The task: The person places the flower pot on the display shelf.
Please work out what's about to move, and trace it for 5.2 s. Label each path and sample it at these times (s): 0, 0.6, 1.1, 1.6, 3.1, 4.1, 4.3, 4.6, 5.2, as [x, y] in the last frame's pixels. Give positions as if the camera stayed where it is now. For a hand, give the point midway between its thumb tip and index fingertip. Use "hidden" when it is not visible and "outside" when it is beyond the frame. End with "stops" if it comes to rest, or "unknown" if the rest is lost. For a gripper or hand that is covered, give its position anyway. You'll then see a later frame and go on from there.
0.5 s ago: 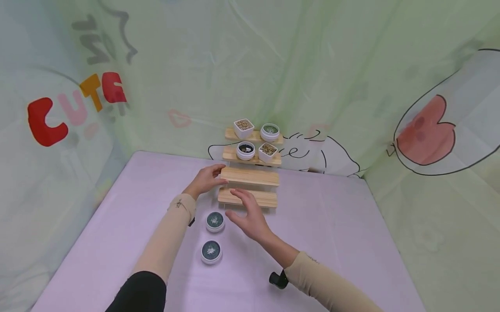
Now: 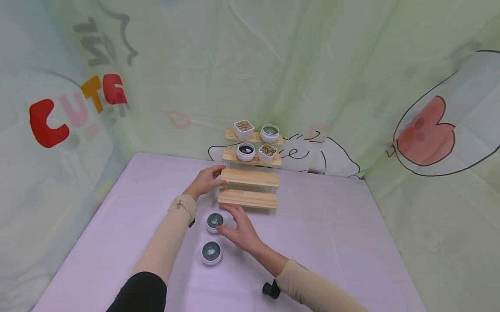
round white pot with teal top: [215, 223] [215, 223] [215, 223] [216, 223] [235, 198] [245, 172] stops
right hand: [231, 216] [231, 221] [228, 222] [226, 224] [246, 199] [255, 171] stops

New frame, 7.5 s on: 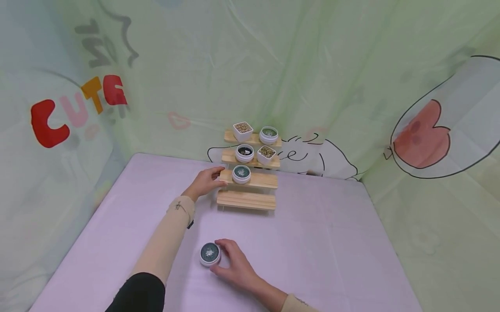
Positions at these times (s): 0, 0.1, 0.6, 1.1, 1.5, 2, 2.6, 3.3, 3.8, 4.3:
round white pot with teal top: [210, 254] [210, 254] [210, 254] [214, 248] [221, 237] [236, 210] [257, 187] [261, 179] [262, 178] hidden
right hand: [225, 254] [225, 254] [223, 255] [227, 249] [234, 238] [249, 210] [269, 186] [274, 179] [274, 177] unknown

